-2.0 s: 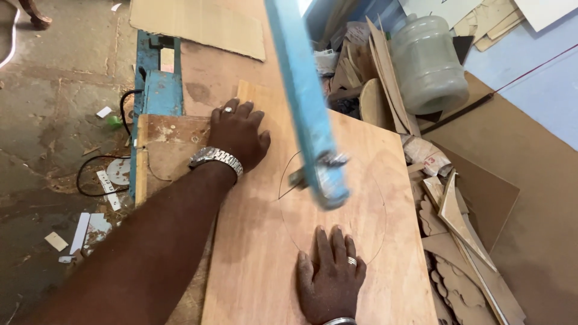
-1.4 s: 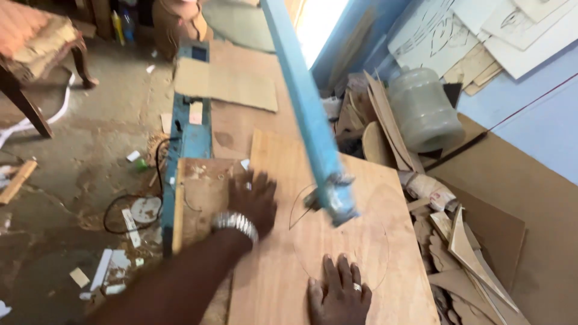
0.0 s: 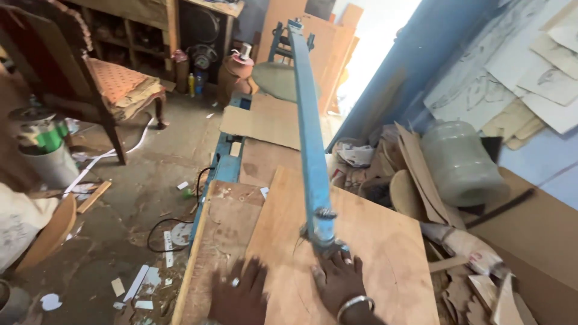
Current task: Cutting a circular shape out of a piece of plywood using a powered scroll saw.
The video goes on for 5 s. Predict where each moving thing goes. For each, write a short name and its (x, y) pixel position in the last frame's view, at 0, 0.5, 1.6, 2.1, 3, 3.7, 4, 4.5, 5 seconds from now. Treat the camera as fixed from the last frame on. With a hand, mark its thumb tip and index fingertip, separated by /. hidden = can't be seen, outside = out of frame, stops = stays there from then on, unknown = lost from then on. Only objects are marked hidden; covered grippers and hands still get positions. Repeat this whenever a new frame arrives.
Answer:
left hand: (266, 299)/(264, 266) (256, 314)/(251, 275) (257, 318)/(251, 273) (256, 317)/(251, 270) (252, 302)/(249, 261) (250, 297)/(249, 262) (249, 296)/(249, 263) (246, 292)/(248, 261) (246, 291)/(247, 260)
right hand: (314, 271)/(319, 246) (315, 262)/(317, 250) (313, 262)/(322, 242) (313, 262)/(322, 241) (313, 262)/(328, 262) (314, 260)/(326, 241) (314, 261)/(324, 237) (314, 260)/(326, 238) (314, 260)/(327, 260)

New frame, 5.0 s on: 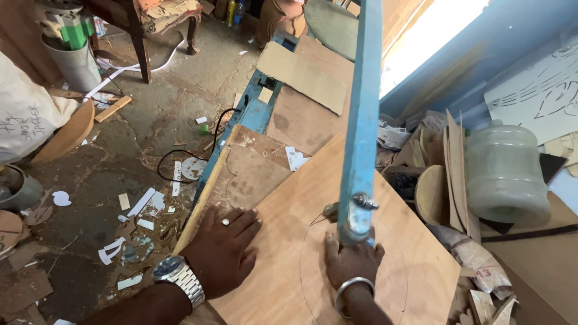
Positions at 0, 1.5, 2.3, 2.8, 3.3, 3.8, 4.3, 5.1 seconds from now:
right hand: (328, 235)/(340, 237) (330, 234)/(343, 252) (329, 234)/(344, 237) (330, 234)/(346, 215) (330, 234)/(347, 219) (330, 233)/(341, 236) stops

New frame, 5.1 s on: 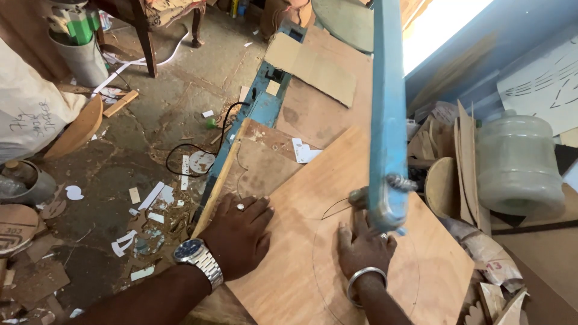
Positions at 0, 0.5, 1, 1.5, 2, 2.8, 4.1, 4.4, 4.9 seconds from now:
right hand: (342, 227)/(354, 230) (342, 226)/(359, 209) (342, 226)/(360, 206) (343, 225)/(354, 227) (344, 225)/(353, 239) (345, 226)/(352, 242) (344, 224)/(354, 225) (345, 224)/(353, 239) (346, 225)/(360, 228)

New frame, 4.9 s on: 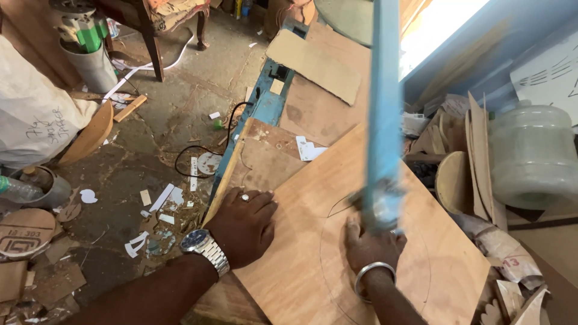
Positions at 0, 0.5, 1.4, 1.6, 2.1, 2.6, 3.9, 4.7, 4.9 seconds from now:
plywood sheet with drawn circle: (364, 248) (363, 248) (365, 241) (364, 238) (367, 233) (369, 226) (370, 226) (373, 241) (371, 245)
left hand: (271, 225)/(273, 205) (271, 224)/(273, 206) (270, 222)/(273, 204) (271, 222)/(272, 203) (270, 220)/(274, 200) (270, 219)/(274, 198) (271, 211)/(276, 193) (278, 210)/(281, 190) (277, 211)/(280, 191)
right hand: (350, 221)/(366, 224) (349, 221)/(366, 217) (349, 218)/(359, 227) (349, 216)/(363, 223) (350, 217)/(365, 220) (347, 224)/(366, 211) (348, 222)/(370, 206) (354, 212)/(367, 218) (354, 213)/(365, 220)

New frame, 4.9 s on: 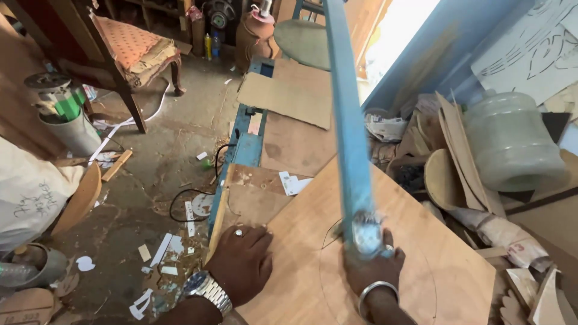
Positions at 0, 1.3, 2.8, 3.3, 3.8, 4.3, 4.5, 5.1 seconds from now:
left hand: (269, 257)/(269, 236) (276, 290)/(270, 243) (280, 287)/(271, 240) (280, 287)/(270, 239) (280, 285)/(272, 240) stops
right hand: (344, 241)/(358, 245) (340, 250)/(365, 242) (355, 250)/(378, 242) (351, 252)/(361, 238) (347, 246)/(355, 223) (347, 245)/(353, 223) (352, 249)/(359, 229) (350, 259)/(378, 238)

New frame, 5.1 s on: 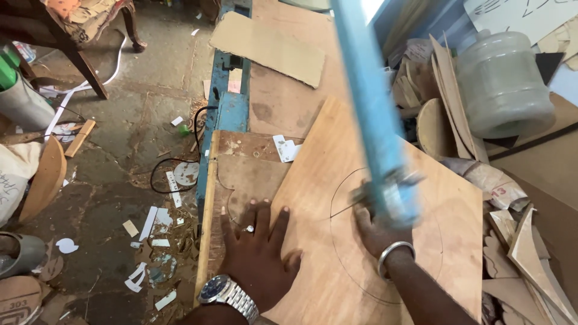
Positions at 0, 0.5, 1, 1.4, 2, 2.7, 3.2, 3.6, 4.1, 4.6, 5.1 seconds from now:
left hand: (297, 252)/(284, 204) (297, 252)/(284, 204) (298, 250)/(285, 203) (296, 247)/(284, 201) (294, 245)/(283, 199) (298, 237)/(287, 193) (296, 235)/(286, 192) (296, 235)/(285, 193) (295, 233)/(285, 191) (293, 229)/(284, 190) (293, 226)/(283, 191)
right hand: (355, 219)/(382, 196) (361, 210)/(375, 202) (359, 206)/(364, 209) (354, 221)/(361, 211) (350, 235)/(359, 211) (351, 230)/(362, 200) (351, 229)/(361, 201) (350, 229)/(361, 201) (351, 229)/(362, 202) (352, 229)/(367, 206) (353, 229)/(367, 207)

